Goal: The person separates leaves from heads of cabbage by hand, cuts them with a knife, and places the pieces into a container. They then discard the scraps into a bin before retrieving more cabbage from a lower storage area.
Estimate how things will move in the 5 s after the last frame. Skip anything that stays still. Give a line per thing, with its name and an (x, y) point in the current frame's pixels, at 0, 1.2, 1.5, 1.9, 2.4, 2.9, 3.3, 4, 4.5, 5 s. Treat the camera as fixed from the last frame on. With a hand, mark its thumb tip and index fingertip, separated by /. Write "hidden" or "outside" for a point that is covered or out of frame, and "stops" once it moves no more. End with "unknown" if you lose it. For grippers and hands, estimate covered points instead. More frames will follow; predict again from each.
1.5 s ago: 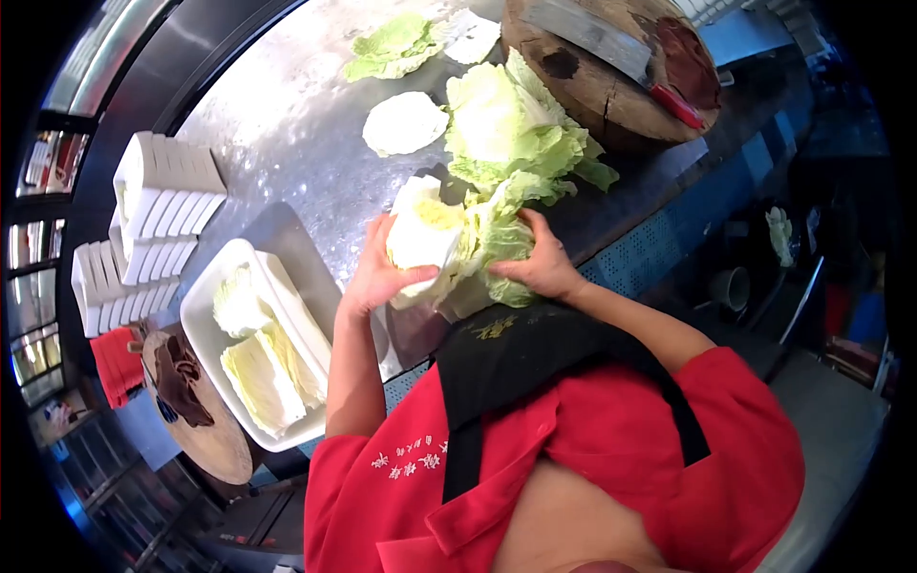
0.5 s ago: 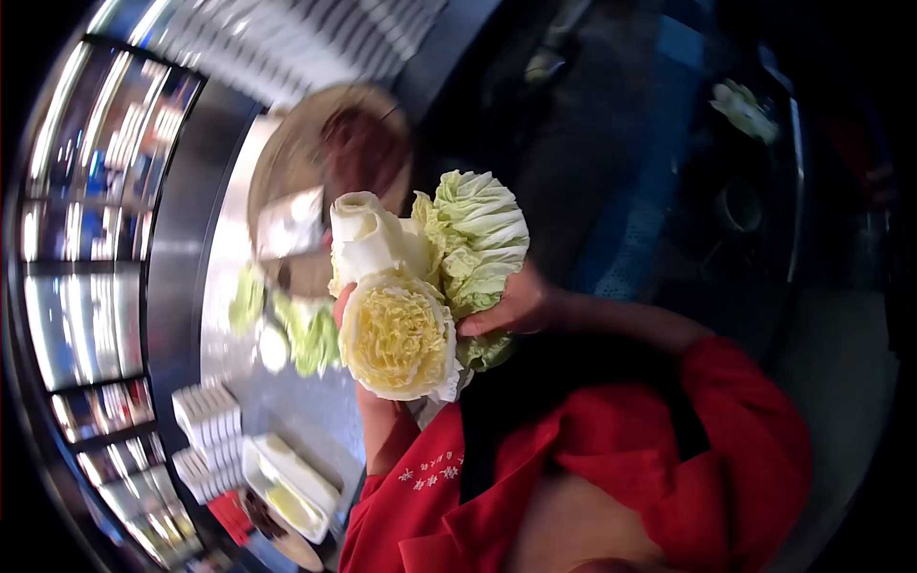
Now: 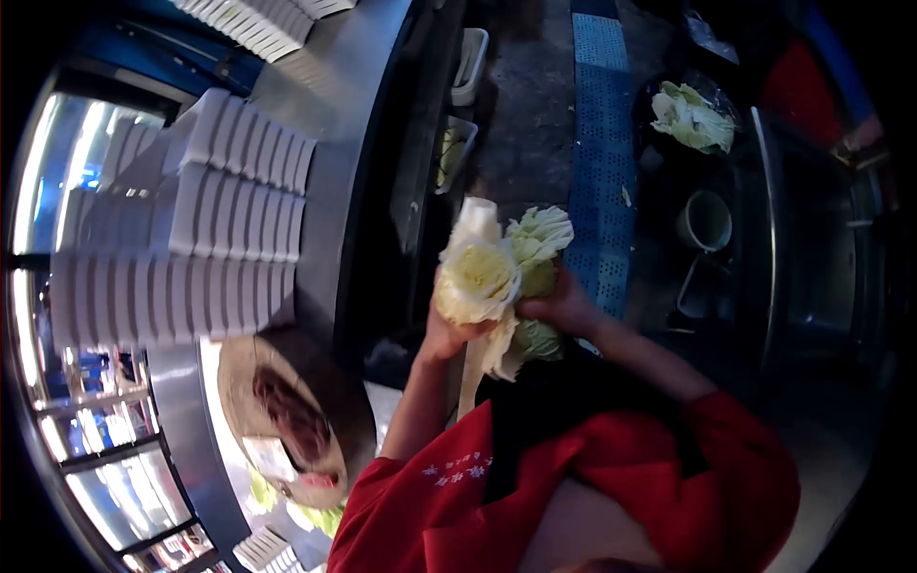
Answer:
cabbage heart with inner leaves: (499, 279) (440, 157) (441, 149) (454, 117) hidden hidden hidden hidden hidden hidden
pile of outer cabbage leaves: (315, 516) (315, 516) (315, 516) (315, 516) (315, 516) (315, 516) (315, 516) (310, 509) (318, 506) (296, 528)
single green cabbage leaf: (262, 494) (262, 494) (262, 494) (262, 494) (262, 494) (262, 494) (262, 494) (262, 494) (252, 488) (251, 524)
left hand: (496, 323)/(470, 260) (412, 189)/(407, 175) (437, 166)/(415, 161) (508, 182)/(493, 167) (527, 267)/(507, 260) (471, 479)/(461, 481) (322, 540)/(314, 541) (364, 537)/(332, 523) (260, 483)/(263, 477) (253, 514)/(253, 507)
right hand: (514, 310)/(524, 252) (420, 133)/(411, 123) (429, 130)/(424, 120) (487, 132)/(487, 127) (538, 226)/(538, 219) (424, 497)/(412, 486) (346, 521)/(338, 508) (323, 512)/(319, 494) (329, 509)/(324, 498) (307, 529)/(298, 520)

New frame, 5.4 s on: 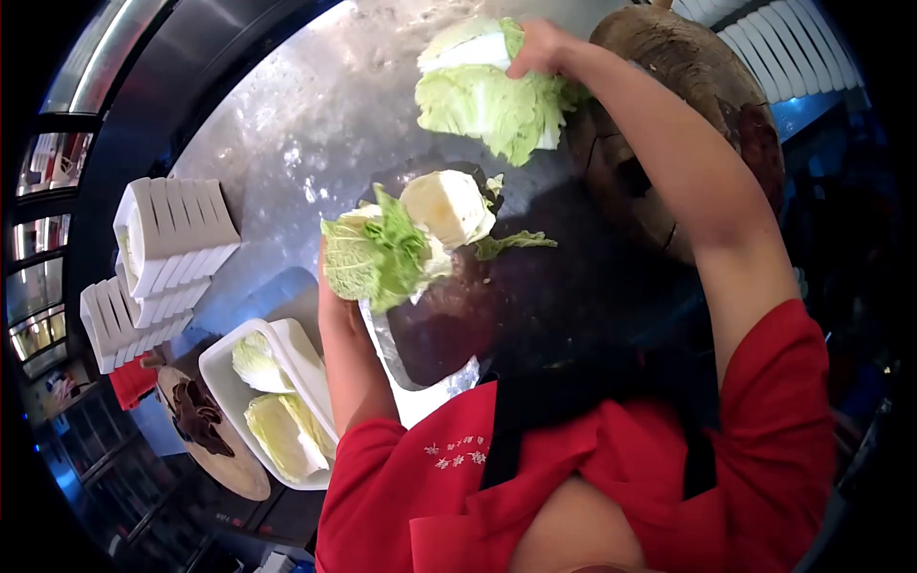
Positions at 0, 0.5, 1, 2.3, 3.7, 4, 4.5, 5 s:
pile of outer cabbage leaves: (490, 97) (480, 108) (479, 185) (787, 311) (792, 299) stops
single green cabbage leaf: (372, 255) (458, 263) (410, 316) (828, 291) (781, 202) (736, 149) (737, 140) hidden
white cabbage leaf piece: (467, 49) (479, 49) (484, 132) hidden hidden hidden hidden hidden
round white cabbage base slice: (447, 208) (466, 195) (486, 270) (837, 287) hidden hidden hidden hidden
left hand: (345, 220)/(366, 207) (450, 218)/(437, 196) (396, 276)/(409, 259) (840, 280)/(834, 281) (775, 203)/(767, 196) (728, 154)/(719, 151) (743, 190)/(733, 190) (768, 242)/(761, 245)
right hand: (516, 71)/(516, 47) (497, 88)/(506, 70) (529, 182)/(527, 151) (812, 322)/(811, 311) (797, 275)/(796, 274) (777, 250)/(775, 247) (783, 234)/(781, 233) (799, 219)/(797, 220)

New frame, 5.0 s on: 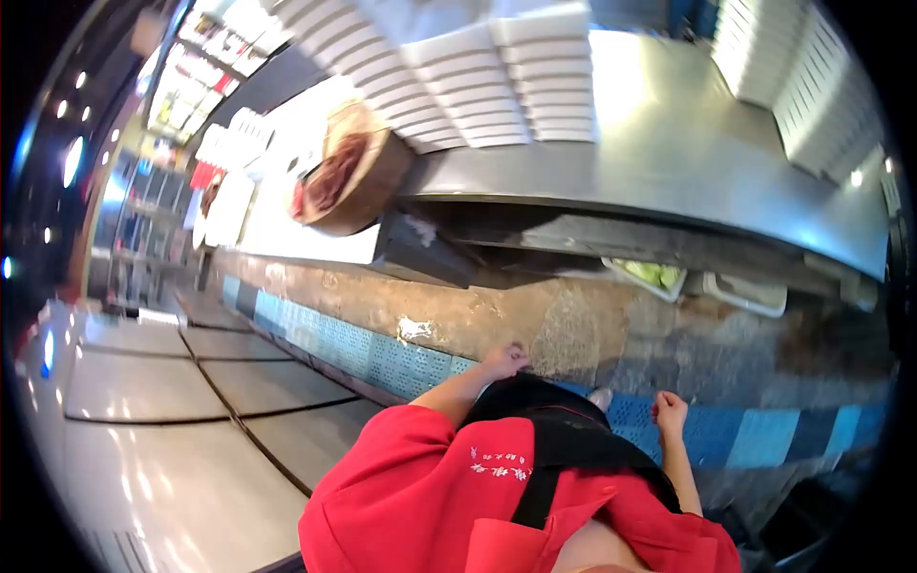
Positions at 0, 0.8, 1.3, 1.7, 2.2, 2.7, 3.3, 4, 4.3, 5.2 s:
left hand: (528, 358)/(524, 359) (322, 312)/(325, 310) (259, 317)/(261, 317) (238, 275)/(239, 274) (241, 233)/(241, 228) (304, 167)/(300, 148) (349, 290)/(350, 262) (510, 392)/(533, 392) (532, 381)/(545, 369) (559, 370)/(567, 356)
right hand: (653, 392)/(651, 394) (288, 254)/(292, 231) (279, 180)/(282, 159) (280, 166)/(280, 154) (249, 243)/(249, 235) (310, 283)/(311, 279) (380, 400)/(381, 398) (593, 549)/(589, 546) (616, 551)/(616, 545) (605, 450)/(604, 451)

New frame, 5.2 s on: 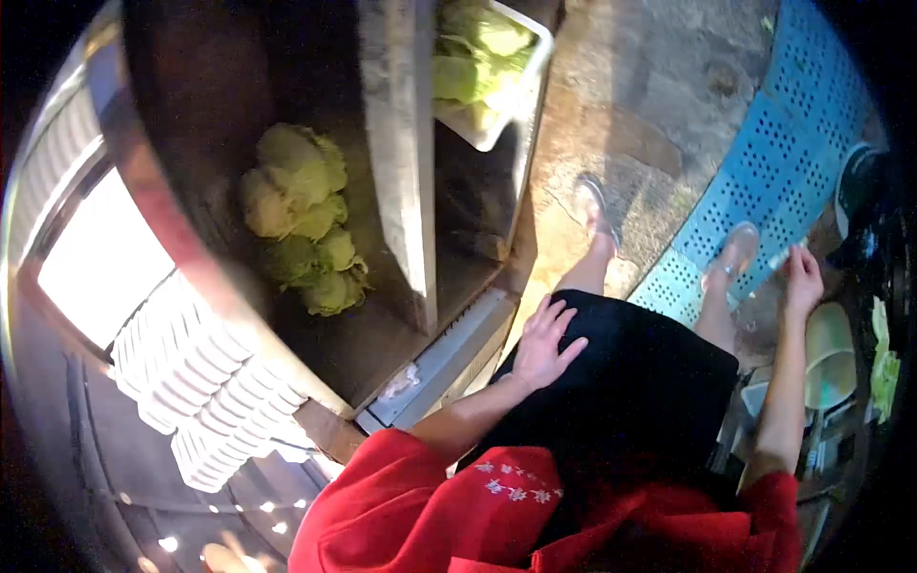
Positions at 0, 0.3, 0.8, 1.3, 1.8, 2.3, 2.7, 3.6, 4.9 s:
whole napa cabbage: (266, 203) (266, 203) (266, 203) (266, 203) (266, 203) (294, 173) (293, 172) (413, 315) (444, 520)
leafy napa cabbage head: (298, 165) (298, 165) (298, 165) (290, 164) (285, 107) (296, 112) (296, 112) hidden hidden
left hand: (581, 341)/(571, 311) (414, 238)/(390, 227) (267, 195)/(264, 210) (275, 173)/(246, 166) (319, 144)/(330, 124) (274, 165)/(274, 167) (271, 174)/(276, 156) (384, 348)/(403, 319) (440, 531)/(444, 514)

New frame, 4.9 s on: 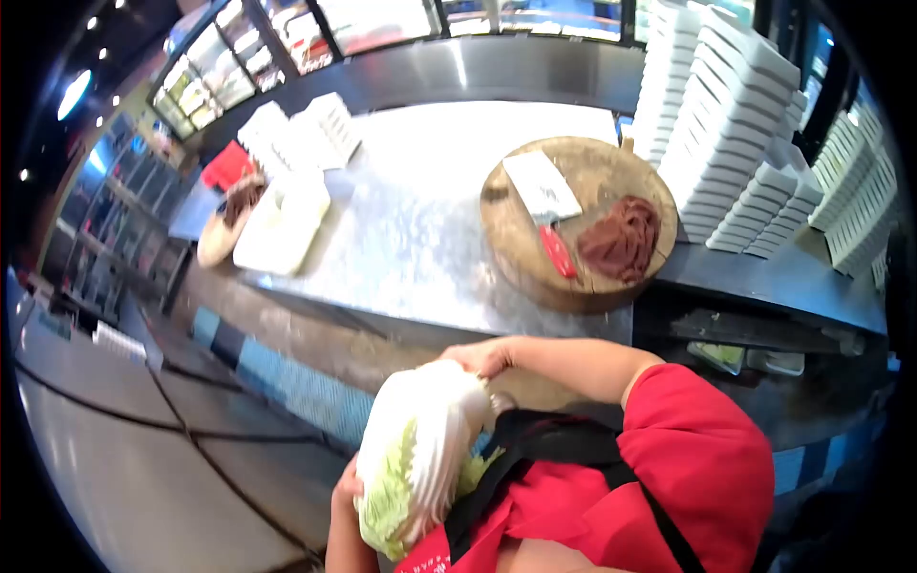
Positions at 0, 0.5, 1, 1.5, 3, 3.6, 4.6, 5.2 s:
red-handled cleaver: (543, 198) (543, 198) (543, 198) (547, 194) (405, 196) (410, 213) (578, 205) (576, 191)
whole napa cabbage: (420, 451) (328, 241) (351, 166) (377, 225) (383, 221) (385, 225) (374, 235) (374, 235)
long loose cabbage leaves: hidden (390, 272) (477, 164) (476, 192) (476, 192) (476, 192) (465, 173) (479, 187)
left hand: (363, 458)/(387, 433) (288, 244)/(317, 238) (321, 160)/(352, 163) (352, 235)/(376, 214) (365, 238)/(367, 204) (364, 241)/(368, 207) (424, 177)/(442, 177) (433, 197)/(453, 183)
right hand: (456, 400)/(422, 387) (379, 207)/(395, 178) (457, 131)/(442, 116) (551, 220)/(570, 205) (417, 215)/(426, 213) (421, 239)/(424, 233) (559, 235)/(561, 242) (564, 222)/(570, 230)

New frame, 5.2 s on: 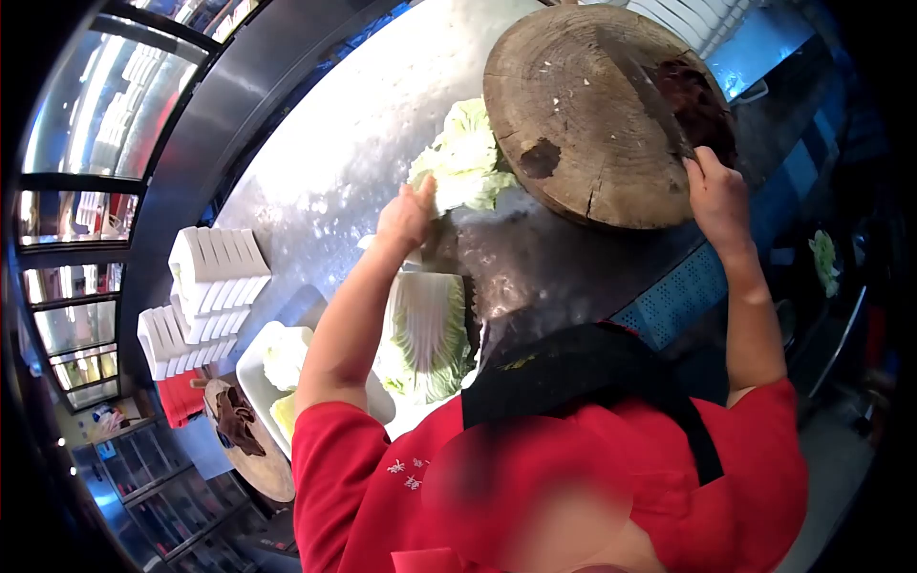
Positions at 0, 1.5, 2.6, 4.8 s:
long loose cabbage leaves: (461, 158) (744, 264) (872, 235) (839, 241)
cabbage stem end: (375, 244) (789, 204) (857, 253) hidden
left hand: (424, 216)/(428, 179) (756, 219)/(789, 242) (865, 246)/(870, 232) unknown
right hand: (688, 158)/(696, 163) (778, 307)/(781, 299) (833, 328)/(829, 328) (758, 261)/(750, 257)

